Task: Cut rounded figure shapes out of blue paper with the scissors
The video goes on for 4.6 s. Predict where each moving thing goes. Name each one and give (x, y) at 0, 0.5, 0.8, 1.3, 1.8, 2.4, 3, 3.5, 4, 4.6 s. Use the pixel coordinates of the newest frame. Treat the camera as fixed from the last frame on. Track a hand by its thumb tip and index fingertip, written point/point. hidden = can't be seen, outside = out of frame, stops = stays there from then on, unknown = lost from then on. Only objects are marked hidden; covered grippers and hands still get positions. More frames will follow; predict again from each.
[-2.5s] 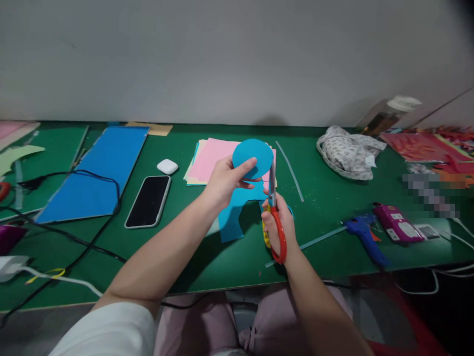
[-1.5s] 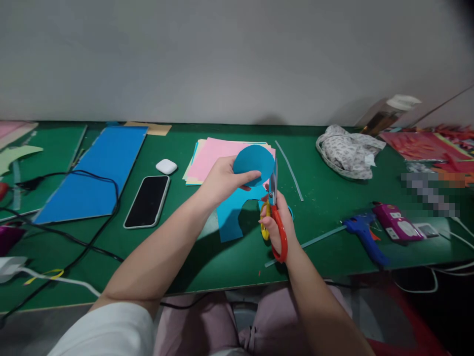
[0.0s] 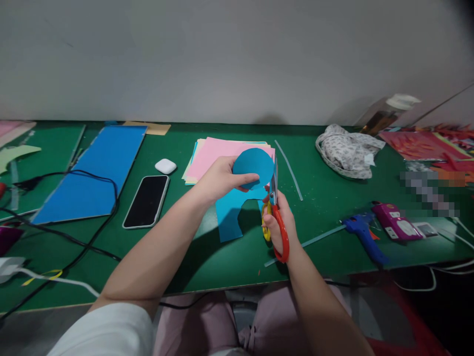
left hand: (262, 176)/(256, 172) (262, 175)/(253, 171) (260, 173)/(252, 170) (259, 171)/(250, 169) (257, 169)/(249, 167) (254, 167)/(246, 166) (253, 165)/(247, 162) (251, 169)/(250, 157) (253, 176)/(252, 146) (250, 162)/(249, 153)
right hand: (264, 214)/(265, 188) (265, 214)/(264, 189) (264, 212)/(263, 192) (263, 213)/(263, 191) (263, 211)/(263, 191) (261, 211)/(262, 191) (260, 210)/(262, 191) (280, 198)/(268, 184) (263, 201)/(272, 180) (262, 199)/(269, 186)

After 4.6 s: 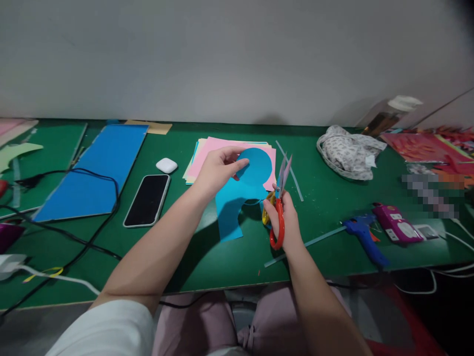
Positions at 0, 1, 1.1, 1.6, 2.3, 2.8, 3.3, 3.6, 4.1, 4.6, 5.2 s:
scissors with red and yellow handles: (278, 201) (277, 206) (277, 206) (277, 206) (271, 209) stops
left hand: (251, 162)/(250, 153) (254, 157)/(253, 153) (259, 162)/(257, 157) (262, 174)/(253, 147) (268, 168)/(262, 167) (273, 173)/(266, 172) (274, 174)/(267, 173) (273, 175)/(266, 174) (272, 175)/(266, 173) (272, 175)/(265, 171) (269, 174)/(263, 169)
right hand: (263, 200)/(269, 187) (261, 209)/(270, 185) (261, 211)/(270, 185) (263, 212)/(271, 185) (254, 221)/(264, 186) (252, 218)/(264, 188) (260, 218)/(265, 193) stops

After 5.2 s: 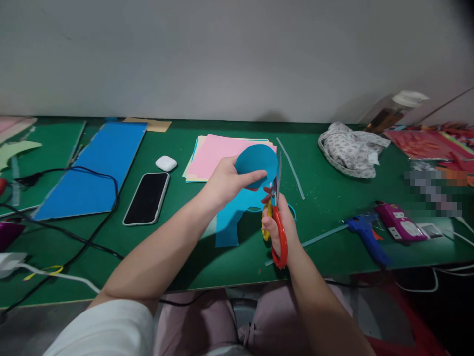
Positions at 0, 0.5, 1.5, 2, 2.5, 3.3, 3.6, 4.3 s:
blue paper circle: (256, 166) (255, 166) (249, 165) (246, 165) (244, 166) (249, 162) (250, 162) (220, 138)
scissors with red and yellow handles: (275, 208) (274, 208) (276, 208) (278, 208) (280, 208) (283, 206) (284, 205) (256, 211)
left hand: (270, 172)/(264, 167) (268, 171)/(261, 169) (261, 171)/(256, 168) (259, 173)/(254, 167) (257, 174)/(253, 167) (255, 169)/(245, 172) (258, 166)/(250, 172) (232, 140)/(227, 146)
right hand: (262, 216)/(264, 189) (263, 215)/(262, 190) (263, 215)/(261, 192) (266, 216)/(262, 193) (268, 218)/(263, 197) (270, 212)/(268, 194) (269, 211)/(268, 192) (267, 216)/(267, 200)

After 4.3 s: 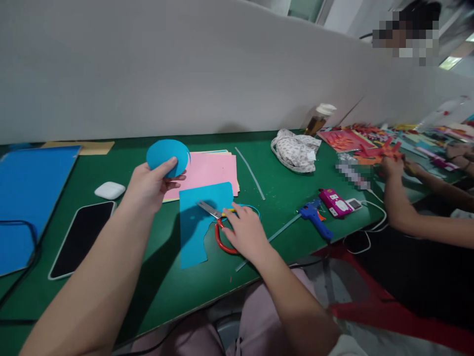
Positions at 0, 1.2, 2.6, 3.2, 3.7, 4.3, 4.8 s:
blue paper circle: (167, 158) (184, 165) (174, 154) (195, 163) (206, 177) (205, 179) (202, 175)
scissors with red and yellow handles: (221, 222) (220, 221) hidden (223, 208) (232, 206) stops
left hand: (180, 159)/(177, 165) (194, 168)/(191, 169) (187, 162)/(186, 174) (204, 174)/(204, 182) (217, 188)/(213, 199) (213, 191)/(204, 205) (212, 187)/(203, 201)
right hand: (231, 223)/(230, 209) (230, 237)/(224, 220) unknown

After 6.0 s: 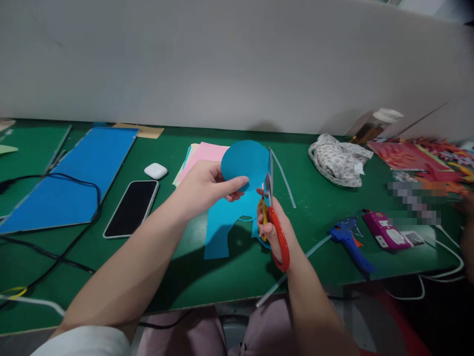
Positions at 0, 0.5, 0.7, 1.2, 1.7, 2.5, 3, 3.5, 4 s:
blue paper circle: (245, 165) (244, 163) (242, 162) (241, 160) (239, 157) (238, 148) (233, 157) (233, 157) (250, 176)
left hand: (251, 180)/(240, 192) (246, 176)/(235, 188) (244, 176)/(234, 186) (241, 173)/(233, 182) (237, 168)/(231, 177) (231, 152)/(226, 162) (243, 161)/(240, 165) (244, 162)/(237, 169) (263, 181)/(252, 187)
right hand: (259, 218)/(255, 187) (260, 219)/(254, 189) (258, 217)/(253, 189) (262, 221)/(252, 192) (257, 216)/(251, 194) (259, 222)/(251, 195) (261, 240)/(249, 192) (261, 247)/(250, 192) (265, 237)/(255, 194)

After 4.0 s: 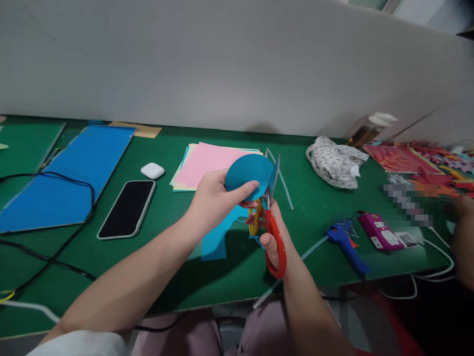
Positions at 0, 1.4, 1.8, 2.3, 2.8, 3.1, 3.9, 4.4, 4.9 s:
blue paper circle: (249, 177) (246, 172) (244, 170) (242, 167) (240, 163) (238, 162) (234, 156) (241, 168) (245, 174)
left hand: (261, 183)/(250, 188) (257, 177)/(247, 183) (254, 176)/(244, 182) (249, 173)/(243, 176) (248, 169)/(240, 173) (244, 166)/(237, 172) (235, 153)/(231, 164) (255, 174)/(248, 181) (259, 179)/(255, 186)

